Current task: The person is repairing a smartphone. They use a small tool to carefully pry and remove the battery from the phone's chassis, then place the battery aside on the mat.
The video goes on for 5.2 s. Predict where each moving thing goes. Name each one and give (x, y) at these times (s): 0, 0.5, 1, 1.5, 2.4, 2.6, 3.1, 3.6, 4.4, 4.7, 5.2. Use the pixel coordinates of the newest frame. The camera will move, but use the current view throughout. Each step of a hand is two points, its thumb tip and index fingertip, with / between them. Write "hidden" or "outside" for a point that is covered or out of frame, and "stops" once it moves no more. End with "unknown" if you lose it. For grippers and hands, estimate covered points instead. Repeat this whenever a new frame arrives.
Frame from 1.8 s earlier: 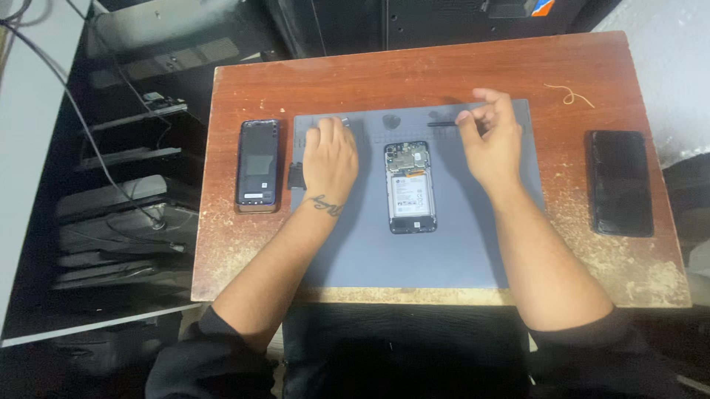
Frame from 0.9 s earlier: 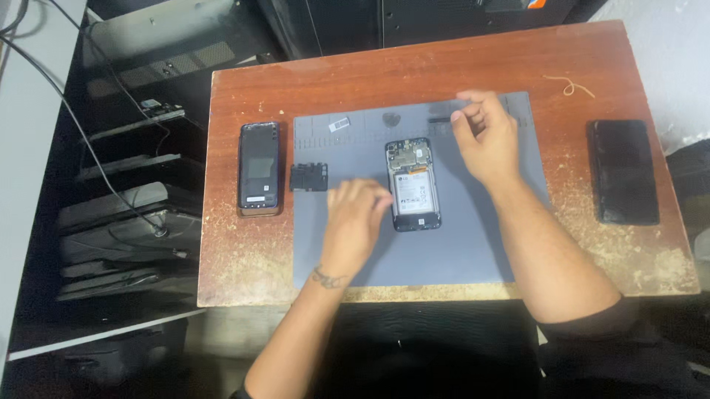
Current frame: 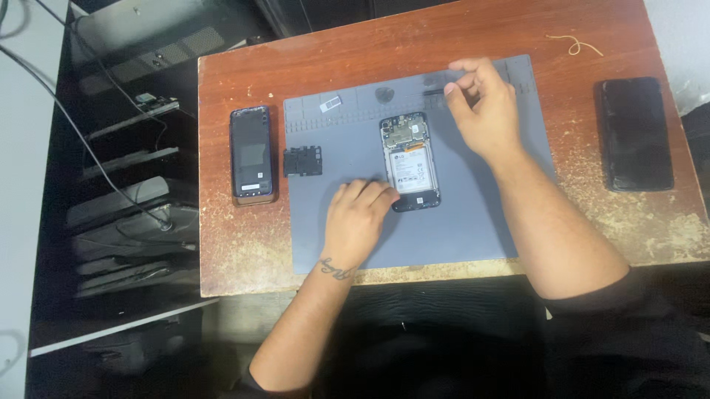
small black precision screwdriver: (436, 92) (436, 92) (436, 92) (436, 92) (436, 91) (438, 87) (446, 95) (471, 100) (487, 94) (476, 95) (424, 155)
left hand: (383, 195)/(395, 194) (386, 198)/(394, 193) (387, 204)/(393, 193) (388, 200)/(394, 193) (372, 191)/(377, 182) (375, 188)/(375, 176) (326, 147)/(338, 153) (354, 168)/(346, 169) (338, 118)/(334, 123) (329, 122)/(332, 118) (368, 143)/(361, 150)
right hand: (451, 87)/(453, 71) (452, 88)/(450, 77) (451, 88)/(447, 81) (451, 88)/(448, 82) (444, 104)/(440, 88) (446, 99)/(442, 85) (454, 91)/(451, 93) (476, 99)/(480, 98) (491, 95)/(493, 90) (482, 102)/(483, 92) (413, 158)/(424, 151)

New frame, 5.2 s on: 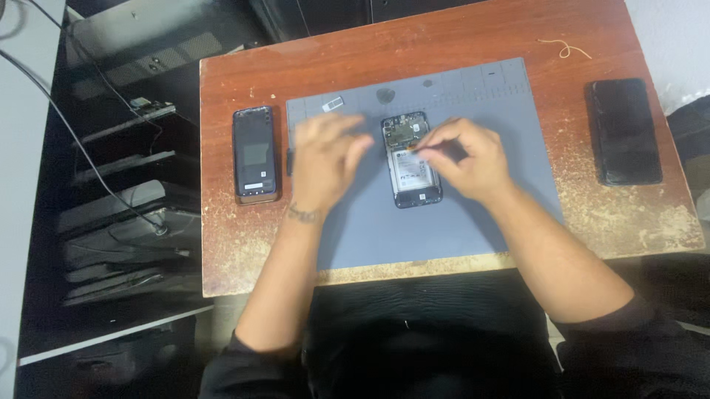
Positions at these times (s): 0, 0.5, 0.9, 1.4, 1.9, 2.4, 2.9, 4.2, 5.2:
small black precision screwdriver: (427, 146) (410, 173) (410, 171) (410, 171) (408, 175) hidden hidden hidden hidden
left hand: (371, 137)/(364, 145) (395, 188)/(395, 178) (394, 185)/(396, 178) (395, 185)/(394, 179) (396, 187)/(396, 180) (396, 186)/(399, 181) (393, 186)/(396, 181) (395, 192)/(393, 177) (404, 193)/(397, 177)
right hand: (416, 151)/(426, 145) (392, 176)/(399, 165) (397, 172)/(400, 165) (396, 173)/(398, 166) (392, 174)/(393, 172) stops

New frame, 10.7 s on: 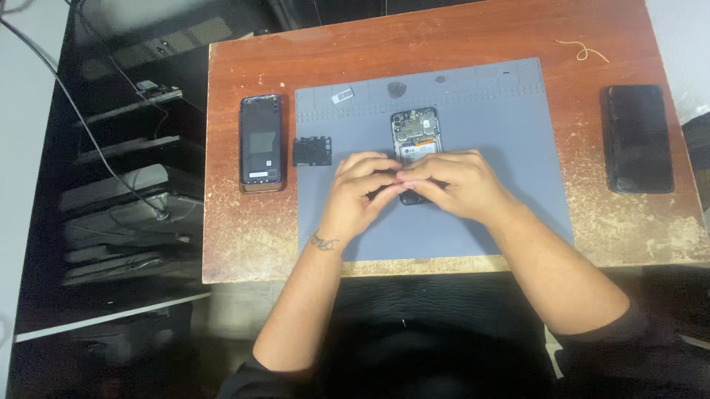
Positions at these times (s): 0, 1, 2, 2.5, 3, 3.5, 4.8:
left hand: (406, 187)/(404, 182) (405, 187)/(401, 184) (406, 188)/(400, 185) (406, 187)/(401, 182) (405, 185)/(404, 180) (364, 154)/(367, 150) (328, 173)/(316, 131)
right hand: (405, 181)/(400, 180) (402, 180)/(400, 180) (403, 181)/(399, 180) (405, 179)/(401, 176) (404, 178)/(401, 178) (455, 89)/(456, 83) (356, 121)/(357, 118)

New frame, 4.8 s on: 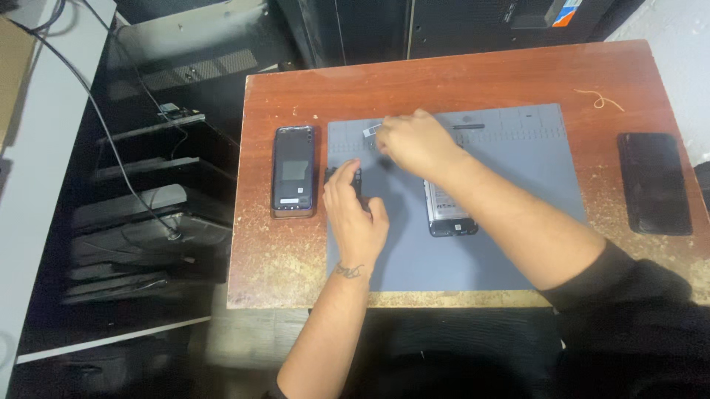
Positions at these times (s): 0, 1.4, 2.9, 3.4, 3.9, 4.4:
left hand: (364, 202)/(357, 162) (384, 202)/(401, 199) (389, 203)/(405, 206) stops
right hand: (386, 153)/(386, 150) (476, 217)/(477, 215) (477, 223)/(476, 225) (478, 224)/(477, 223) (472, 220)/(473, 219) (469, 216)/(474, 218)

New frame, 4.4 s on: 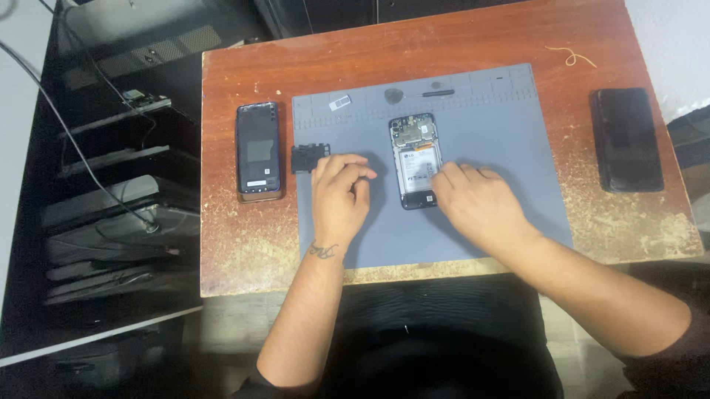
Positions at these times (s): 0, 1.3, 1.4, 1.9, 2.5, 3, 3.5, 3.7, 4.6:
right hand: (441, 187)/(446, 189) (444, 192)/(448, 193) (442, 193)/(446, 193) (441, 201)/(443, 193) (438, 200)/(441, 188) (439, 199)/(439, 192) (439, 196)/(441, 191) (446, 193)/(444, 186) (452, 96)/(451, 97)

